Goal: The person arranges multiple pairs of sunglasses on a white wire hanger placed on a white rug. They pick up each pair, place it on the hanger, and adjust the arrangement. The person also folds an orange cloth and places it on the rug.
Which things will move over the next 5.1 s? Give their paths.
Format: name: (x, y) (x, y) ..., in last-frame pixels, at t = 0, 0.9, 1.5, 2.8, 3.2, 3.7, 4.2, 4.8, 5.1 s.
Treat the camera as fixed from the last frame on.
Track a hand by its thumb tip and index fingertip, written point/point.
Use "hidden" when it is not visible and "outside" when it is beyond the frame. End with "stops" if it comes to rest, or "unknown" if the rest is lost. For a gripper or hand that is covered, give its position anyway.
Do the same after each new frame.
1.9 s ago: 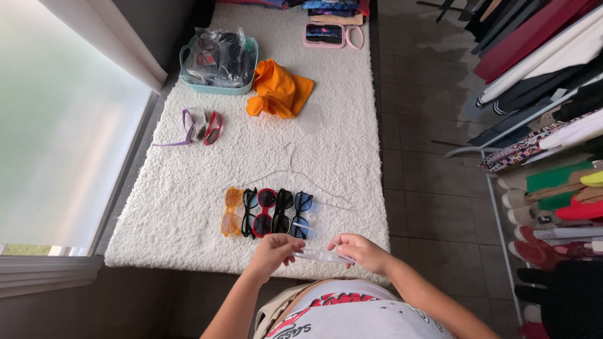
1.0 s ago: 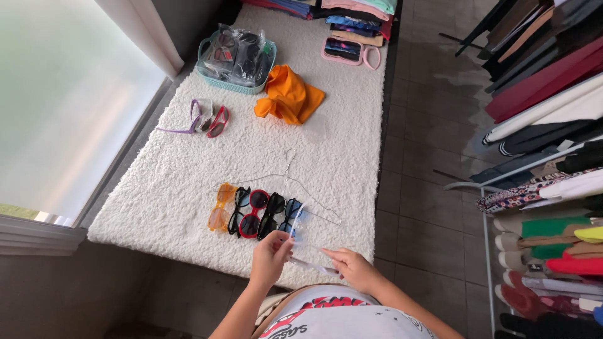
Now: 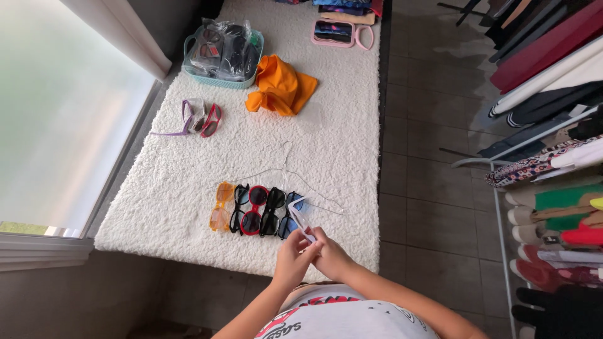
white-framed sunglasses: (301, 224) (292, 202) (303, 192) (307, 209) (306, 217) stops
left hand: (320, 243)/(315, 236) (298, 221)/(286, 195) (309, 208)/(297, 186) (312, 220)/(301, 216) (315, 238)/(302, 227) (315, 249)/(300, 232) (239, 177)/(232, 178) (191, 145)/(195, 141) (183, 147)/(187, 147)
right hand: (307, 251)/(305, 235) (336, 224)/(343, 209) (331, 215)/(337, 205) (333, 214)/(337, 202) (335, 216)/(337, 205) (335, 216)/(339, 206) (337, 227)/(343, 205) (340, 231)/(345, 207) (338, 232)/(343, 207)

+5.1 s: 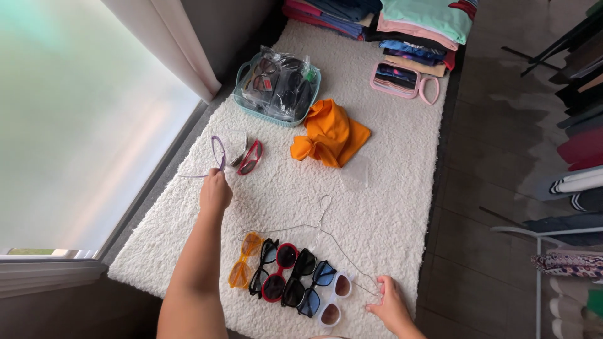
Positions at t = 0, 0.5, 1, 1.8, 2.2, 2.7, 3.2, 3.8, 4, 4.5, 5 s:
purple sunglasses: (219, 158) (282, 268) (346, 325) outside outside (359, 338) (349, 299) (356, 284) (358, 280) (361, 290) (358, 301)
left hand: (219, 185)/(223, 185) (269, 257)/(254, 263) (325, 306)/(319, 299) outside outside outside/(355, 334) (352, 332)/(341, 302) (361, 316)/(348, 289) (367, 310)/(349, 281) (374, 307)/(352, 294) (355, 333)/(343, 319)
right hand: (366, 309)/(377, 280) (368, 299)/(372, 272) outside/(352, 317) (388, 338)/(376, 325) (387, 337)/(370, 325) (383, 316)/(372, 306) (385, 296)/(384, 281) (368, 291)/(372, 276) (369, 290)/(372, 276) stops

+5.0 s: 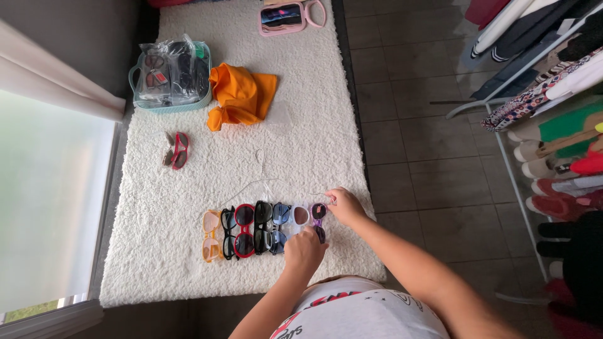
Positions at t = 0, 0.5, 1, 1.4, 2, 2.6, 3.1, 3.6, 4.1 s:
pinkish-red narrow sunglasses: (180, 151) (180, 151) (180, 151) (180, 151) (190, 150) (275, 196) (299, 216) (297, 235) (294, 237)
left hand: (325, 247)/(309, 241) (331, 253)/(309, 244) (243, 207)/(232, 214) (179, 170)/(172, 157) (183, 159)/(186, 162) (273, 206)/(277, 207) (277, 244)/(272, 235) (290, 265)/(281, 248) (290, 264)/(279, 250)
right hand: (328, 206)/(326, 194) (328, 209)/(325, 197) (335, 217)/(334, 198) (338, 219)/(336, 198) (340, 215)/(333, 198) (288, 211)/(285, 196) (307, 215)/(304, 208) (303, 226)/(296, 214) (301, 234)/(296, 212)

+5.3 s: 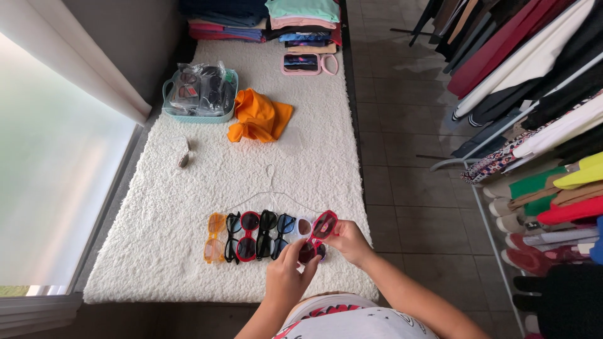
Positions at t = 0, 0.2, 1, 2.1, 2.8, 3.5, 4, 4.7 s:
pinkish-red narrow sunglasses: (317, 236) (318, 237) (318, 239) (313, 234) (315, 222) (325, 217) (331, 231) (334, 239)
left hand: (318, 256)/(306, 241) (319, 257)/(307, 241) (318, 257)/(305, 241) (313, 253)/(302, 237) (323, 241)/(309, 228) (333, 234)/(319, 223) (337, 244)/(323, 239) (343, 267)/(326, 247)
right hand: (317, 236)/(315, 231) (316, 237)/(314, 229) (339, 223)/(330, 222) (323, 239)/(317, 221) (346, 232)/(347, 224) (334, 227)/(330, 219) (333, 225)/(330, 218) (329, 237)/(334, 228)

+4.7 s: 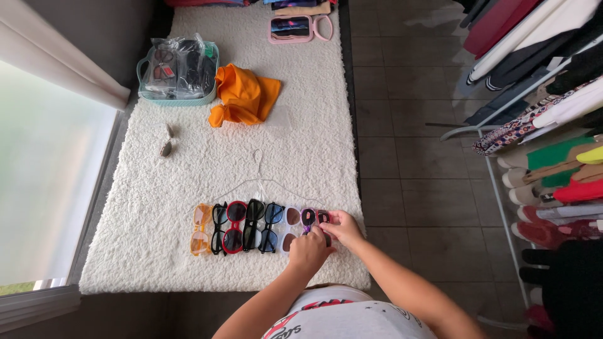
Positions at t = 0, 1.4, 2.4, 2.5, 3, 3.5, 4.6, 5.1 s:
clear-framed round sunglasses: (167, 141) (167, 141) (190, 147) (201, 156) (291, 241) (296, 264) (276, 215) (287, 201)
left hand: (333, 254)/(315, 235) (196, 170)/(178, 160) (190, 169)/(184, 164) (199, 180)/(191, 176) (271, 265)/(271, 237) (295, 290)/(292, 263) (287, 232)/(268, 217) (298, 210)/(285, 193)
right hand: (319, 223)/(326, 213) (332, 201)/(328, 214) (335, 201)/(331, 212) (329, 205)/(333, 203) (308, 237)/(311, 214) (321, 252)/(310, 244) (328, 190)/(326, 198) (331, 188)/(325, 197)

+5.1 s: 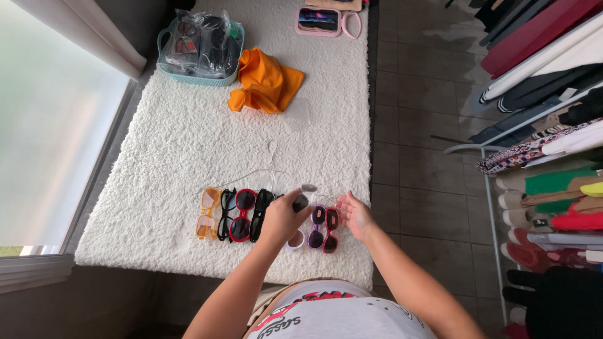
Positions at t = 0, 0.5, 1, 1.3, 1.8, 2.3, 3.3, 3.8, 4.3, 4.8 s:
white-framed sunglasses: (297, 233) (297, 233) (297, 233) (297, 233) (297, 233) (299, 225) (300, 242) (316, 239) (317, 244) (322, 238)
purple sunglasses: (317, 227) (317, 227) (317, 227) (317, 227) (317, 227) (319, 226) (329, 233) (335, 224) (350, 229) (363, 235)
pinkish-red narrow sunglasses: (331, 231) (331, 231) (331, 231) (331, 231) (331, 231) (334, 230) (340, 236) (347, 220) (364, 229) (377, 234)
clear-framed round sunglasses: (303, 197) (309, 204) (309, 219) (309, 220) (308, 222) (308, 221) (318, 240) (324, 220) (330, 216) hidden
wire hanger with sunglasses: (271, 189) (270, 188) (270, 189) (270, 189) (272, 190) (273, 190) (269, 214) (265, 213) (273, 201) (278, 196)
left hand: (318, 208)/(305, 189) (319, 213)/(304, 212) (316, 243)/(299, 233) (320, 249)/(298, 237) (254, 178)/(252, 174) (247, 176)/(246, 177) (244, 210)/(245, 208) (240, 226)/(242, 225) (245, 214)/(246, 213) (250, 208)/(253, 208)
right hand: (348, 189)/(338, 197) (349, 188)/(339, 196) (349, 188)/(339, 196) (349, 189)/(339, 197) (342, 202)/(340, 200) (333, 208)/(332, 201) (347, 219)/(344, 214) (357, 206)/(358, 197) (325, 223)/(321, 214) (330, 204)/(323, 188)

